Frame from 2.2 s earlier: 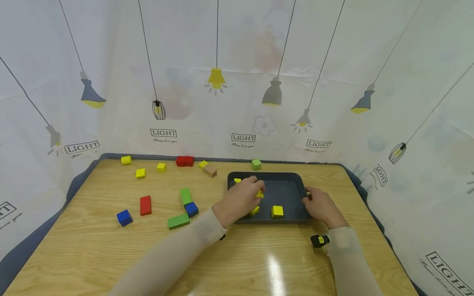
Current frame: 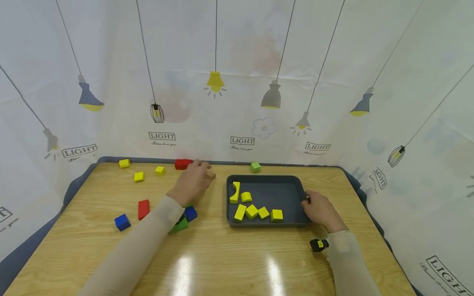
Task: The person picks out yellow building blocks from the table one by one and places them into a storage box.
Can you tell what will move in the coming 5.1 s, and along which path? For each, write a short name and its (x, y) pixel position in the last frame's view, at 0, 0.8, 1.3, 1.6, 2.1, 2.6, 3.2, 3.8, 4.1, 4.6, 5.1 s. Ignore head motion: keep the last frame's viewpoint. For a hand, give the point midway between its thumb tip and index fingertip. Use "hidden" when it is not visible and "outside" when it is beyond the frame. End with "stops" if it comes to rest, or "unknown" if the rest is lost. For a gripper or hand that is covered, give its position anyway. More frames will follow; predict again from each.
yellow cube block: hidden hidden hidden hidden (198, 180) (215, 188) (258, 204) (291, 214) stops
left hand: (214, 174) (210, 174) (206, 175) (200, 179) (204, 182) (220, 188) (261, 204) (292, 212) (289, 210) (255, 198) (206, 178)

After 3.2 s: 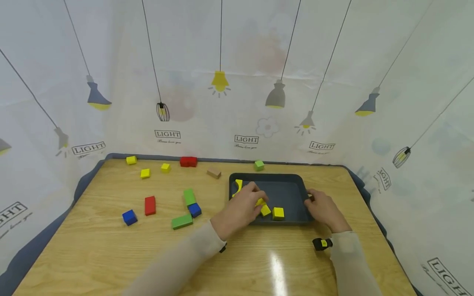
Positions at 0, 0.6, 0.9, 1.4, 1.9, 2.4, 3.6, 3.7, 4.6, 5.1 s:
yellow cube block: (261, 202) (294, 213) stops
yellow cube block: (165, 167) (165, 167) (165, 167) (165, 167) (165, 167) (165, 167) (175, 170) (176, 171) (186, 173) (200, 176)
left hand: (264, 202) (294, 211) (292, 209) (258, 197) (210, 177) (176, 168) (181, 170) (181, 171) (191, 174) (205, 177)

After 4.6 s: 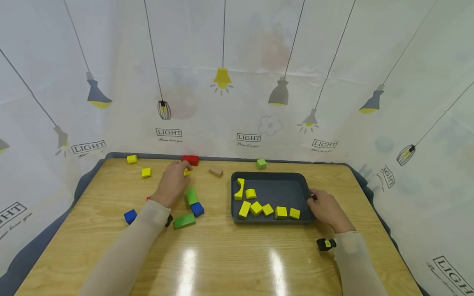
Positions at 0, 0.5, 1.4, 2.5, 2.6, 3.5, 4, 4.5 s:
yellow cube block: (187, 172) (202, 175) (240, 184) (262, 196) stops
left hand: (193, 173) (207, 176) (243, 185) (262, 191) (261, 191) (226, 177) (201, 173) (166, 171)

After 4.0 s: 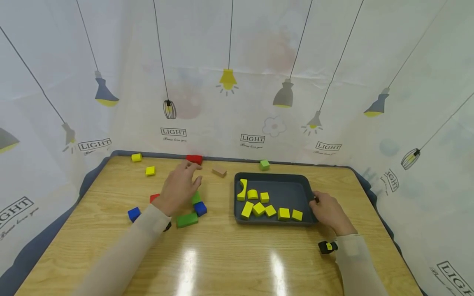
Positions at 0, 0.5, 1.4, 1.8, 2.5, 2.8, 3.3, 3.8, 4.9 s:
yellow cube block: (150, 171) (152, 172) (154, 175) (153, 178) (158, 177) (165, 176) (185, 172) (209, 171) (255, 179)
left hand: (204, 173) (170, 170) (162, 176) (161, 179) (166, 178) (173, 176) (191, 173) (216, 172) (257, 180)

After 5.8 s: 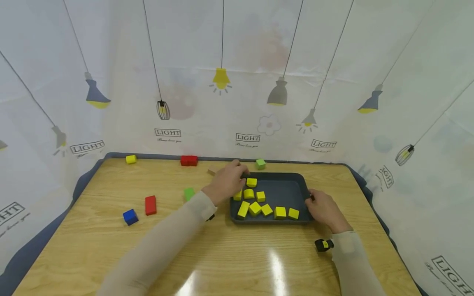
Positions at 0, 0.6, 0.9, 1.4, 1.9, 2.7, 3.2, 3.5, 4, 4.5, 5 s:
yellow cylinder block: (131, 159) (131, 159) (131, 159) (132, 160) (133, 161) (138, 165) (142, 168) (148, 168) (165, 167) (189, 175) (214, 185)
left hand: (247, 176) (212, 167) (188, 163) (148, 162) (142, 162) (145, 167) (148, 169) (156, 168) (174, 168) (197, 174) (222, 183)

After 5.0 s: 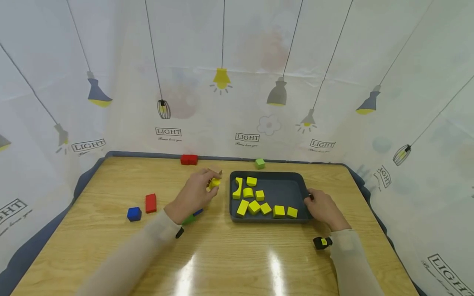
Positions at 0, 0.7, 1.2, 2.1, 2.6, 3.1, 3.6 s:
yellow cylinder block: (214, 183) (235, 193) (236, 196) (236, 199) stops
left hand: (222, 182) (240, 193) (242, 195) (241, 195) (237, 194) (223, 194) (208, 196)

